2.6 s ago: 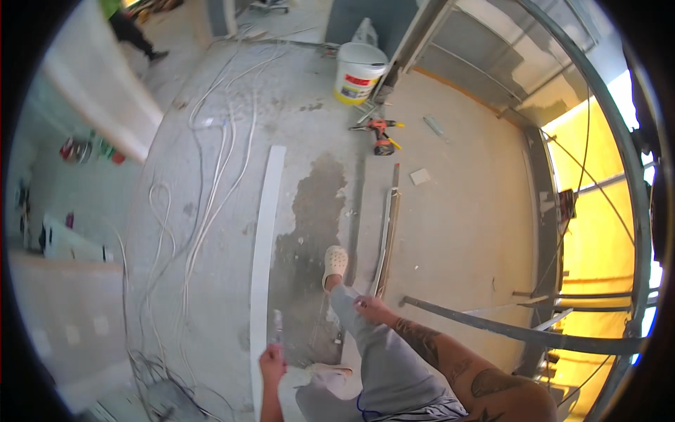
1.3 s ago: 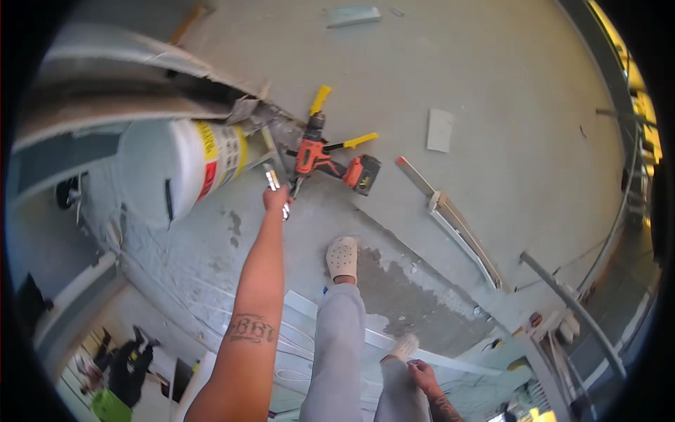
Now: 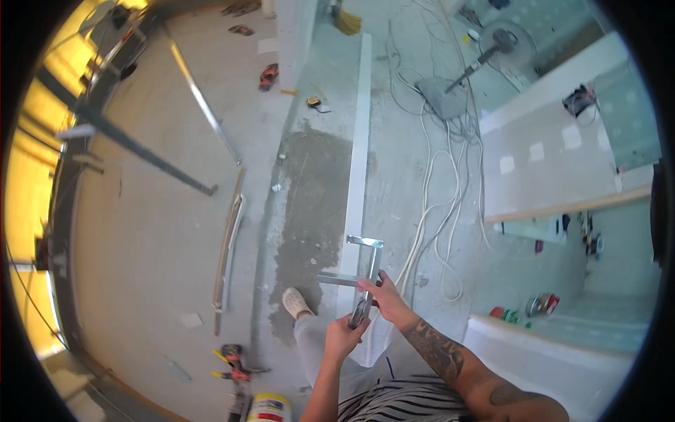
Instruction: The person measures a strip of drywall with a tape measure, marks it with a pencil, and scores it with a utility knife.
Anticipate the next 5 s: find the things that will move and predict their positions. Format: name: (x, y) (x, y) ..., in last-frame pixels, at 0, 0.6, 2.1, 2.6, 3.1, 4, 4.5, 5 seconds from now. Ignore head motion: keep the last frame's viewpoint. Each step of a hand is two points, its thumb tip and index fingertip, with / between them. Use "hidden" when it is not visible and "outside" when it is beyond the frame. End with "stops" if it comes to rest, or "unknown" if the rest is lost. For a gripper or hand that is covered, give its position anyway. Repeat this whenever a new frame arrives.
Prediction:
utility knife: (358, 314) (308, 239) (335, 185) (334, 183) (333, 183) (333, 181) (332, 181) (338, 165)
metal T-square: (369, 272) (317, 275) (339, 222) (340, 227) (339, 226) (337, 225) (335, 222) (328, 210)
left hand: (363, 321)/(355, 318) (316, 251)/(312, 255) (331, 186)/(336, 184) (332, 185)/(337, 183) (331, 185)/(337, 183) (332, 184)/(338, 181) (330, 184)/(336, 181) (335, 168)/(337, 167)
right hand: (360, 282)/(367, 275) (364, 240)/(351, 226) (347, 191)/(362, 188) (346, 191)/(361, 189) unknown

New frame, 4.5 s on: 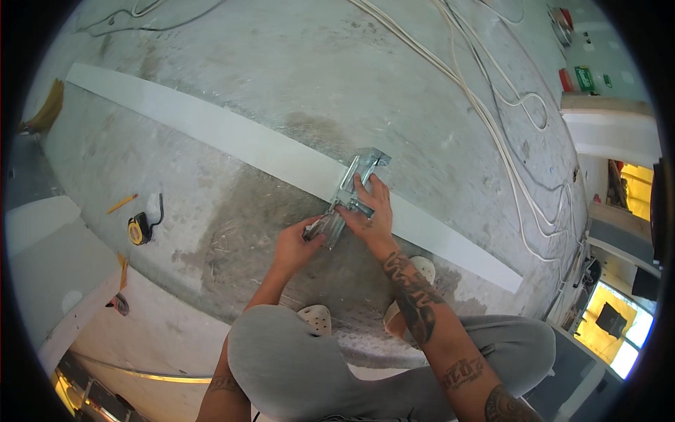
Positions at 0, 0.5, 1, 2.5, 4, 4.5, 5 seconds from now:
utility knife: (315, 227) (283, 203) (327, 185) (333, 185) (324, 211) (277, 195) (278, 197)
metal T-square: (352, 193) (367, 192) (365, 188) (355, 187) (346, 195) (391, 176) (298, 183)
left hand: (323, 235)/(316, 215) (291, 218)/(286, 205) (321, 199)/(322, 182) (331, 194)/(324, 189) (319, 218)/(311, 207) (276, 221)/(275, 202) (292, 217)/(289, 205)
right hand: (342, 208)/(356, 174) (346, 206)/(362, 172) (341, 207)/(357, 172) (346, 208)/(358, 175) (339, 207)/(352, 174) (382, 173)/(369, 155) (302, 177)/(303, 162)

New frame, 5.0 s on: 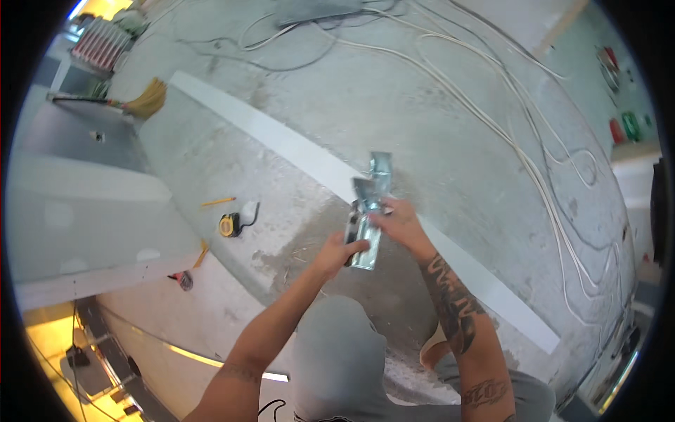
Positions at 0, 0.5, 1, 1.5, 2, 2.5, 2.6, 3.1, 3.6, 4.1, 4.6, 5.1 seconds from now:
utility knife: (351, 227) (231, 299) (367, 217) (375, 216) (400, 163) (457, 238) (459, 232) (437, 194) (416, 187) (416, 194) (396, 206) (415, 185)
metal T-square: (370, 211) (232, 254) (255, 241) stops
long drywall strip: (337, 177) (337, 177) (384, 216) (395, 222) (410, 197) (414, 200) (414, 199) (451, 205) (454, 201) (444, 205) (443, 206) (440, 199)
left hand: (360, 243)/(359, 235) (240, 286)/(237, 286) (359, 219)/(365, 208) (362, 220)/(378, 201) (391, 168)/(391, 161) (446, 236)/(468, 215) (445, 234)/(467, 211) (437, 205)/(434, 184) (411, 197)/(413, 179) (412, 202)/(415, 185) (392, 219)/(393, 199) (400, 191)/(422, 161)
right hand: (372, 212)/(375, 202) (511, 282)/(513, 271) (494, 309)/(507, 289) (496, 309)/(504, 282) (526, 289)/(528, 289) (528, 293)/(517, 297) (529, 293)/(519, 295) (571, 293)/(576, 280) (572, 269)/(608, 234) (565, 255)/(609, 218) (565, 262)/(609, 229) (554, 266)/(561, 252)

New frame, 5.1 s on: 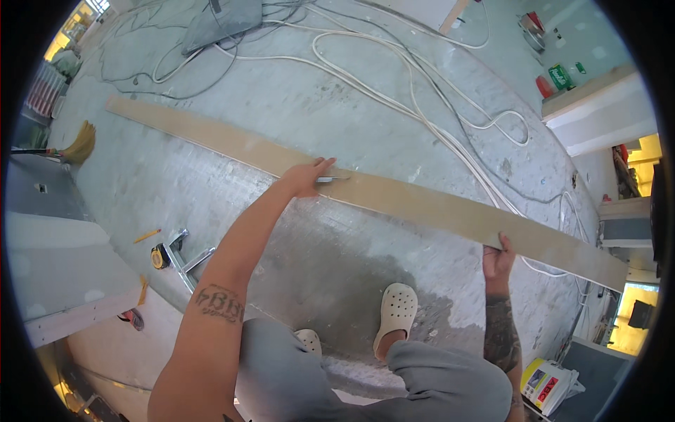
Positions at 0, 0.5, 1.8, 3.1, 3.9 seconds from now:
utility knife: (329, 180) (305, 131) hidden (38, 275) (204, 259)
long drywall strip: (353, 189) (220, 115) (114, 180) (114, 180) (150, 136)
shorter drywall piece: hidden (436, 191) hidden (53, 247) (40, 244)
left hand: (315, 189)/(332, 154) (296, 156)/(325, 97) unknown
right hand: (501, 233)/(507, 216) (503, 233)/(501, 223) (78, 200)/(60, 162) (348, 179)/(350, 168) (299, 195)/(303, 185)

